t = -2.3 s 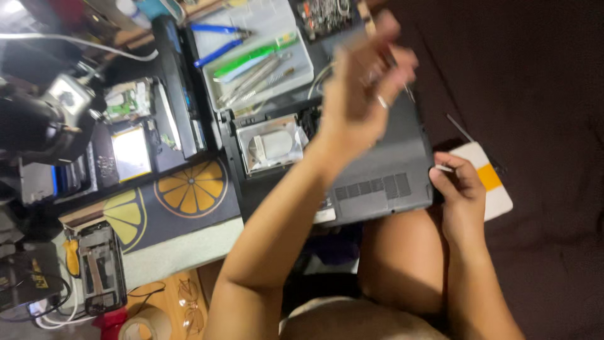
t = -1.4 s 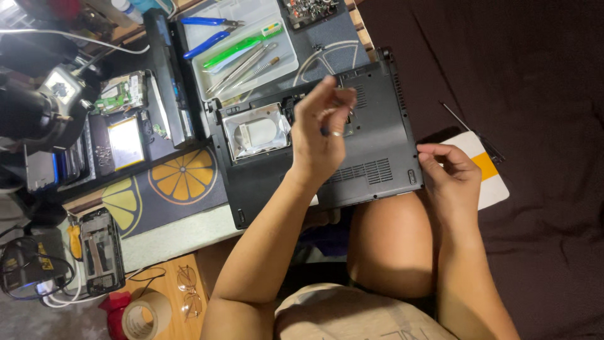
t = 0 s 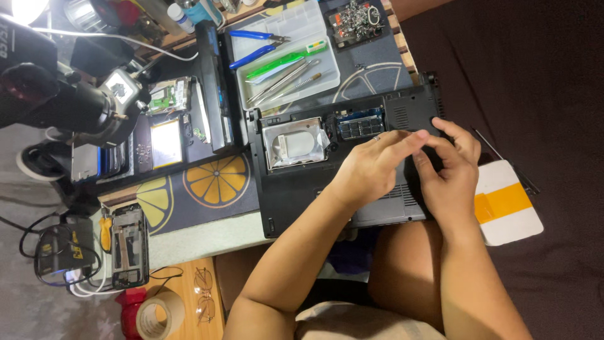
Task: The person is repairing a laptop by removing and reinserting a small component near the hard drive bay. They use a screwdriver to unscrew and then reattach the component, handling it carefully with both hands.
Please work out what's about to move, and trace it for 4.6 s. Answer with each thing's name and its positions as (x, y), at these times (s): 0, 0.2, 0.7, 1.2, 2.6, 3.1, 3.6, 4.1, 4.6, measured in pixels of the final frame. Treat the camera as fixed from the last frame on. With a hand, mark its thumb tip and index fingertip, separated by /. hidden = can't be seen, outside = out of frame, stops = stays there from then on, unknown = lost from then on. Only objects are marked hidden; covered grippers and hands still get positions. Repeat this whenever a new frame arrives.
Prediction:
small precision screwdriver with red cap: hidden hidden hidden hidden hidden hidden (388, 127) (310, 108) (311, 104)
left hand: (396, 154)/(423, 128) (398, 155)/(424, 128) (404, 147)/(417, 122) (412, 144)/(417, 118) (411, 151)/(425, 127) (406, 147)/(414, 123) (402, 133)/(383, 115) (327, 107)/(282, 96) (326, 103)/(285, 91)
right hand: (415, 154)/(419, 139) (413, 156)/(419, 140) (402, 152)/(404, 137) (403, 156)/(410, 143) (407, 154)/(413, 140) (404, 154)/(412, 140) (401, 155)/(409, 138) (409, 127)/(414, 118) (367, 61)/(369, 57)

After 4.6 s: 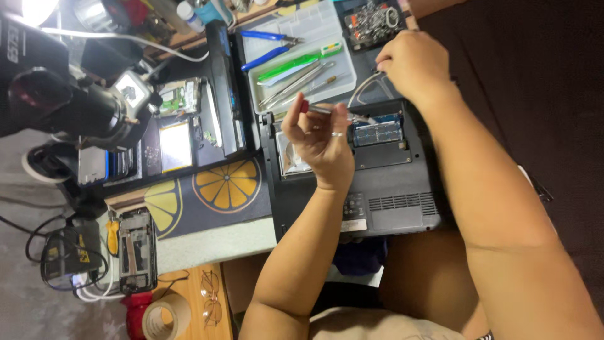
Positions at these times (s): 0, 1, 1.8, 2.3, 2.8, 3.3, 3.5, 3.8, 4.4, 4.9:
small precision screwdriver with red cap: (327, 110) (269, 177) (248, 182) (242, 171) (248, 158) (252, 154) (248, 155) (251, 154) (236, 116) (242, 116)
left hand: (341, 109)/(300, 96) (276, 182)/(248, 172) (251, 184)/(224, 181) (247, 174)/(221, 169) (249, 161)/(231, 150) (254, 153)/(239, 144) (254, 155)/(237, 145) (255, 151)/(240, 141) (240, 116)/(214, 103) (244, 118)/(225, 102)
right hand: (381, 65)/(382, 61) (369, 163)/(371, 150) (382, 143)/(381, 133) (399, 130)/(401, 123) (401, 128)/(403, 121) (402, 126)/(403, 121) (401, 127)/(402, 121) (401, 127)/(402, 121) (389, 134)/(391, 126) (341, 164)/(343, 154)

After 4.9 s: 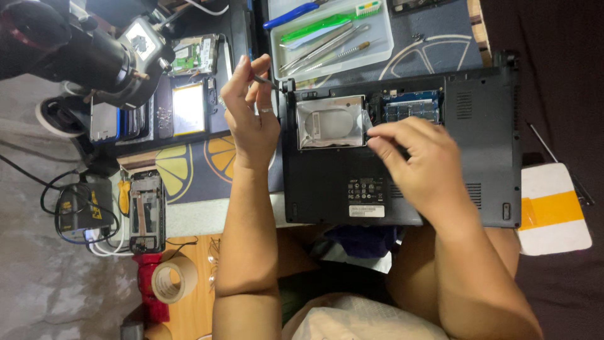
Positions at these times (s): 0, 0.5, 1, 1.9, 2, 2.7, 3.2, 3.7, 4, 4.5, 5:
small precision screwdriver with red cap: (263, 80) (264, 78) (264, 76) (266, 75) (260, 80) (278, 75) (263, 76) (267, 77) (257, 75) (248, 78) (261, 93)
left hand: (265, 83)/(245, 63) (269, 75)/(251, 55) (265, 74)/(250, 56) (265, 78)/(251, 59) (265, 71)/(247, 55) (274, 80)/(265, 52) (275, 69)/(250, 51) (271, 77)/(252, 60) (262, 77)/(238, 58) (260, 75)/(223, 64) (272, 91)/(226, 77)
right hand: (369, 143)/(373, 132) (357, 176)/(360, 165) (355, 171)/(357, 154) (352, 166)/(355, 152) (342, 169)/(345, 155) (305, 176)/(307, 156) (310, 113)/(314, 104) (323, 115)/(325, 99) (322, 119)/(324, 102) (321, 118)/(324, 103) (322, 115)/(324, 97)

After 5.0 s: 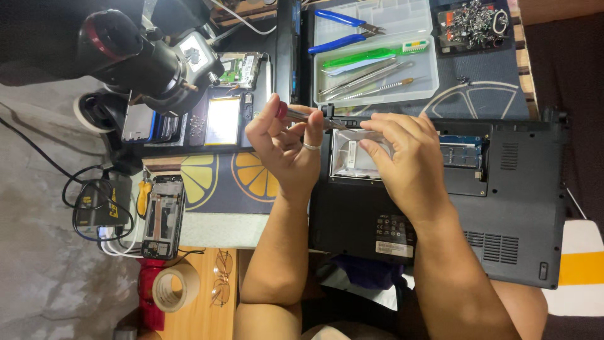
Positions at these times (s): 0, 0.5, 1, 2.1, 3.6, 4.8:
small precision screwdriver with red cap: (306, 117) (287, 122) (303, 123) (470, 182) (600, 205) outside
left hand: (317, 116)/(276, 98) (303, 113)/(259, 109) (320, 124)/(280, 120) (466, 187)/(466, 170) (569, 201)/outside outside
right hand: (361, 144)/(365, 126) (393, 127)/(397, 123) (480, 75)/(482, 73) (575, 194)/(574, 182) (560, 213)/(563, 193) (559, 211)/(561, 192)

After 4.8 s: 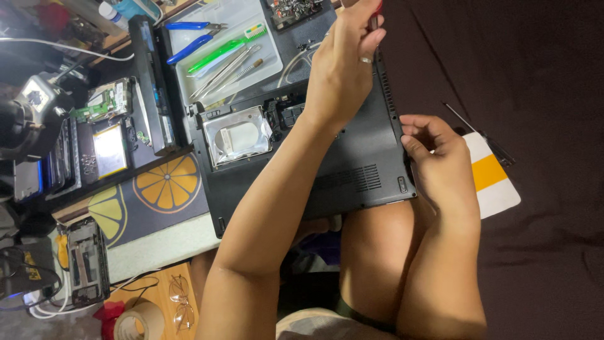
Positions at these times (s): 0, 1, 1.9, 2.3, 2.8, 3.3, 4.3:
small precision screwdriver with red cap: (376, 17) hidden (417, 165) (428, 168) hidden hidden hidden
left hand: (380, 30)/(374, 1) (382, 28)/(385, 9) (397, 164)/(425, 135) (406, 168)/(434, 147) (413, 175)/(441, 163) (423, 168)/(437, 152) (427, 164)/(454, 150)
right hand: (402, 137)/(400, 121) (402, 137)/(399, 119) (411, 169)/(409, 159) (410, 168)/(411, 156) (415, 165)/(410, 156) (416, 162)/(410, 155) (420, 167)/(414, 158)

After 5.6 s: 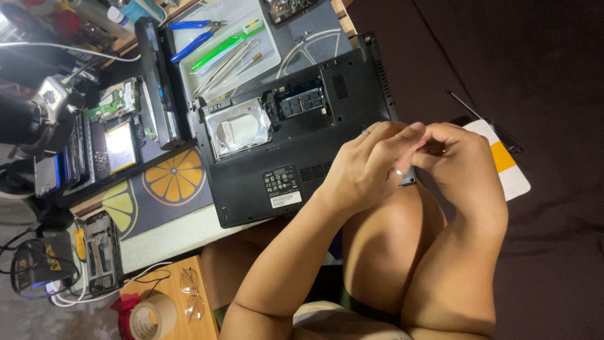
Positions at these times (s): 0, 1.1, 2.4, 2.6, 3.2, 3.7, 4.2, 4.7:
small precision screwdriver with red cap: (418, 144) (277, 132) (361, 184) (422, 186) hidden hidden hidden (432, 178)
left hand: (413, 146)/(414, 120) (289, 134)/(251, 118) (373, 188)/(354, 167) (409, 189)/(404, 170) (412, 195)/(444, 175) (423, 195)/(457, 178) (427, 193)/(455, 176) (432, 188)/(442, 178)
right hand: (409, 153)/(408, 144) (370, 99)/(381, 98) (426, 175)/(425, 164) (423, 186)/(424, 169) (419, 183)/(421, 171) (425, 179)/(425, 169) (425, 178)/(423, 177) (420, 181)/(421, 172)

